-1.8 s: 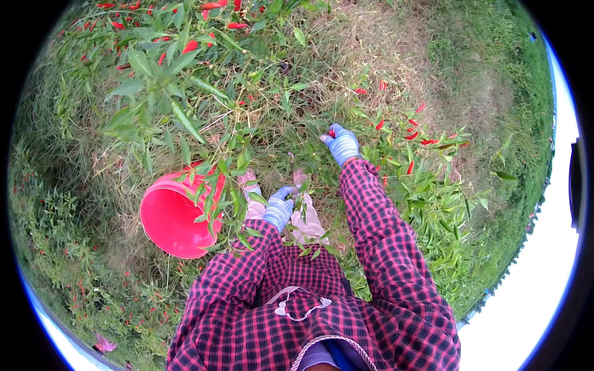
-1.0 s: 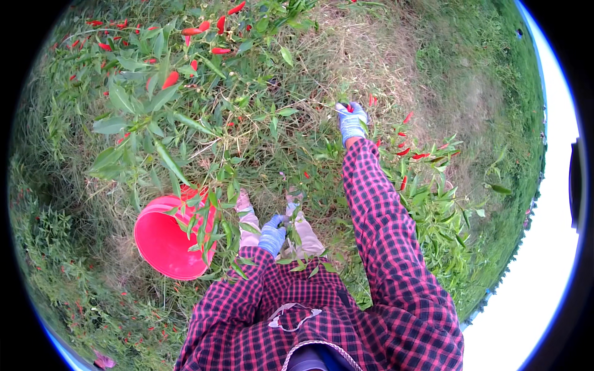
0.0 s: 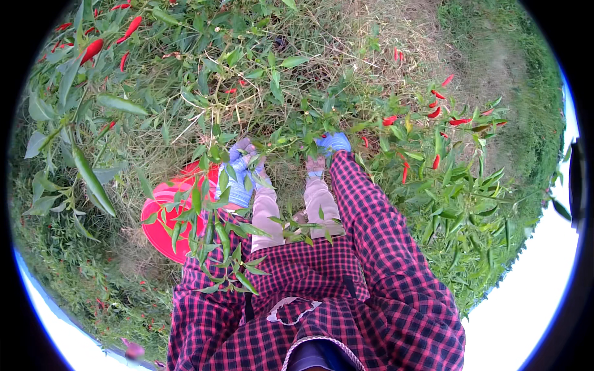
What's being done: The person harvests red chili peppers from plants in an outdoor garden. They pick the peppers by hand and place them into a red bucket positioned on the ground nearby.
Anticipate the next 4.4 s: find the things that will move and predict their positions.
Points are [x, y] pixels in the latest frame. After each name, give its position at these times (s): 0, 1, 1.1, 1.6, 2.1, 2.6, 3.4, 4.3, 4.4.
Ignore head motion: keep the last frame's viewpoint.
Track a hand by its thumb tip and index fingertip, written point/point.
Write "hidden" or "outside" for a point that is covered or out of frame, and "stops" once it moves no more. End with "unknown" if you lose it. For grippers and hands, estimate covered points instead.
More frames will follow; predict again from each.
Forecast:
left hand: [248, 156]/[245, 139] [253, 173]/[249, 157] [253, 171]/[249, 156] [251, 174]/[249, 157] [257, 168]/[258, 156] [248, 236]/[250, 230] [324, 104]/[322, 81] [336, 110]/[335, 108] [335, 110]/[334, 109]
right hand: [314, 138]/[327, 134] [380, 142]/[385, 141] [381, 145]/[385, 143] [368, 144]/[372, 141] [349, 168]/[354, 173] [209, 252]/[204, 229] [337, 93]/[343, 91] [370, 110]/[367, 104] [369, 110]/[367, 104]

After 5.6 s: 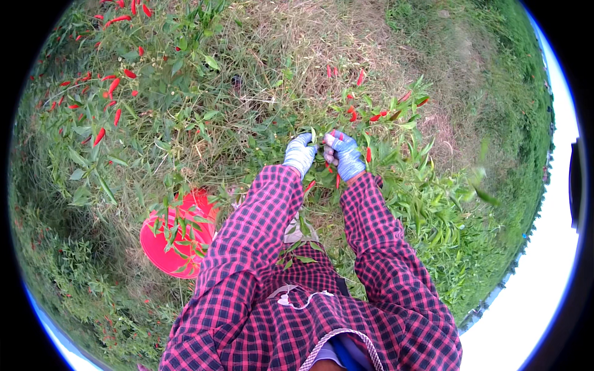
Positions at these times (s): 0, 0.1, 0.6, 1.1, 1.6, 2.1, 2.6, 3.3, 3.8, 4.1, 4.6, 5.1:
handful of red chili peppers: [337, 136] [339, 139] [331, 138] [323, 138] [349, 165] [337, 152] [345, 166] [359, 154] [341, 170] [336, 156] [380, 154] [351, 144]
left hand: [319, 145]/[313, 136] [322, 149]/[317, 140] [299, 142]/[301, 139] [296, 145]/[302, 143] [295, 145]/[300, 142] [313, 170]/[318, 172] [311, 170]/[315, 166] [293, 162]/[297, 156] [287, 155]/[293, 156] [291, 164]/[292, 154] [329, 157]/[328, 139] [336, 161]/[338, 150]
right hand: [327, 136]/[328, 141] [333, 138]/[333, 142] [351, 134]/[347, 134] [316, 141]/[321, 138] [340, 168]/[336, 158] [331, 148]/[330, 152] [337, 149]/[332, 155] [356, 145]/[351, 143] [342, 173]/[338, 163] [329, 158]/[331, 158] [383, 139]/[376, 143] [343, 149]/[345, 148]

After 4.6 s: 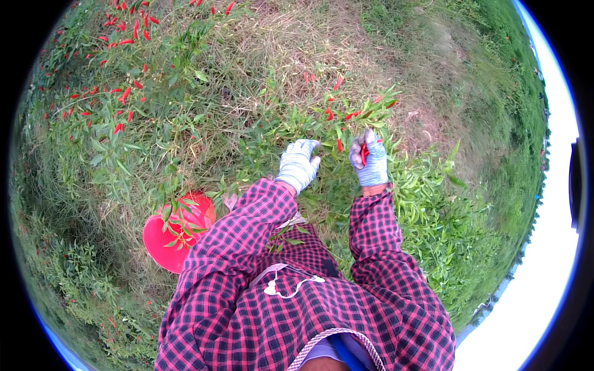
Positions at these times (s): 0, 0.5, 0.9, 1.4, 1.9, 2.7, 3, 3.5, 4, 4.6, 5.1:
handful of red chili peppers: [364, 151] [338, 145] [356, 168] [352, 145] [355, 157] [342, 135] [341, 156] [229, 203] hidden hidden hidden
handful of red chili peppers: hidden hidden hidden hidden hidden hidden hidden hidden hidden [346, 109] [343, 137]
left hand: [316, 158]/[314, 142] [326, 163]/[327, 152] [319, 187]/[327, 175] [340, 193]/[341, 178] [329, 194]/[341, 183] [321, 170]/[321, 157] [317, 160]/[318, 148] [329, 172]/[331, 158] [325, 177]/[328, 162] [325, 156]/[316, 129] [329, 141]/[320, 136]
right hand: [365, 136]/[359, 141] [331, 150]/[333, 149] [354, 158]/[352, 153] [343, 144]/[347, 148] [357, 143]/[352, 148] [331, 136]/[335, 139] [336, 144]/[333, 149] [223, 214]/[227, 216] [297, 128]/[297, 126] [334, 106]/[335, 113] [352, 117]/[348, 131]

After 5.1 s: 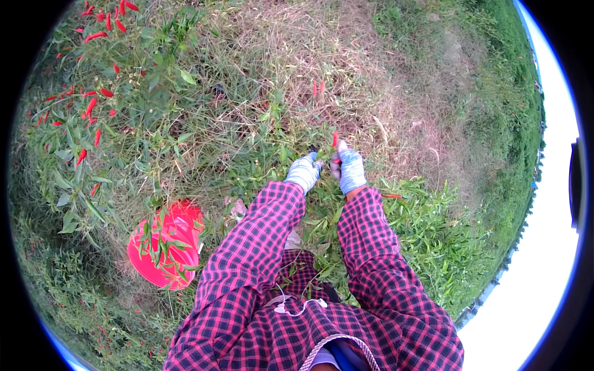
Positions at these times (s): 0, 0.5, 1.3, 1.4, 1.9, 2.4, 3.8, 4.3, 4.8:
handful of red chili peppers: [338, 161] [347, 137] [338, 121] [337, 119] [332, 110] [382, 144] [411, 183] [455, 184] [408, 155]
left hand: [321, 162]/[311, 154] [323, 162]/[313, 153] [319, 188]/[318, 178] [319, 194]/[320, 183] [314, 187]/[313, 178] [338, 156]/[333, 140] [385, 165]/[385, 164] [317, 97]/[318, 80] [347, 174]/[348, 153]
right hand: [349, 140]/[343, 155] [333, 137]/[336, 143] [323, 98]/[337, 102] [316, 97]/[333, 99] [323, 104]/[323, 110] [378, 138]/[367, 135] [433, 161]/[410, 163] [467, 163]/[463, 167] [408, 127]/[403, 125]

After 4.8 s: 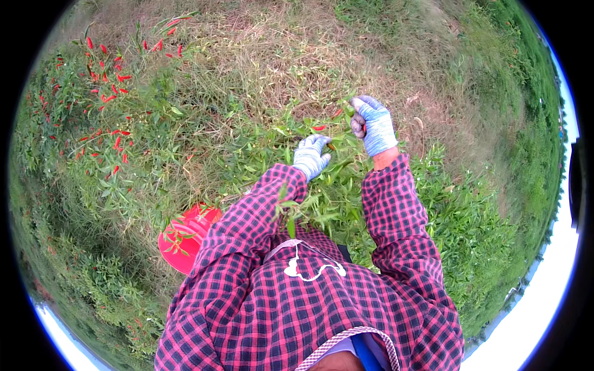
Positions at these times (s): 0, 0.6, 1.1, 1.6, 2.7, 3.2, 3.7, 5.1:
handful of red chili peppers: [364, 126] [319, 131] [304, 133] [297, 147] hidden [278, 199] [280, 205] [284, 193]
left hand: [328, 157]/[326, 138] [301, 153]/[297, 145] [303, 152]/[303, 148] [302, 158]/[302, 152] [296, 117]/[299, 118] [280, 149]/[277, 146] [294, 149]/[291, 144] [291, 153]/[289, 141]
right hand: [355, 102]/[353, 102] [320, 134]/[323, 129] [296, 137]/[301, 140] [296, 151]/[299, 144] [284, 201]/[288, 192] [278, 205]/[282, 194] [280, 209]/[282, 199] [277, 191]/[282, 193]

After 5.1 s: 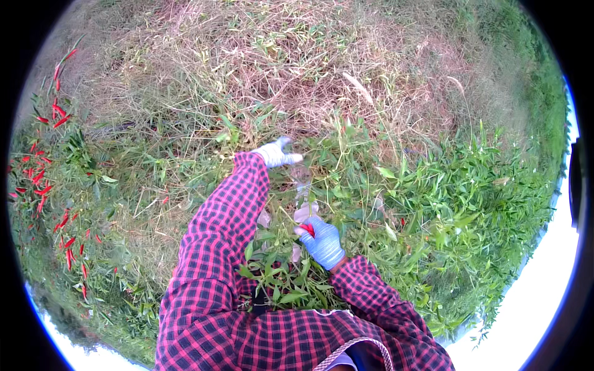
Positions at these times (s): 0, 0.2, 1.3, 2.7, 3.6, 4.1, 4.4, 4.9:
handful of red chili peppers: [307, 229] [313, 221] [292, 162] [300, 170] [184, 312] hidden hidden hidden
left hand: [299, 159]/[289, 139] [300, 172]/[293, 162] [266, 188]/[264, 183] [264, 192]/[245, 172] [251, 313]/[248, 297] [235, 278]/[229, 269] [212, 216]/[194, 210] [268, 203]/[261, 190]
right hand: [298, 230]/[305, 228] [301, 223]/[306, 218] [276, 172]/[281, 171] [286, 147]/[271, 145] [182, 320]/[186, 308] [171, 179]/[167, 176] [192, 135]/[192, 129] [209, 141]/[198, 134]

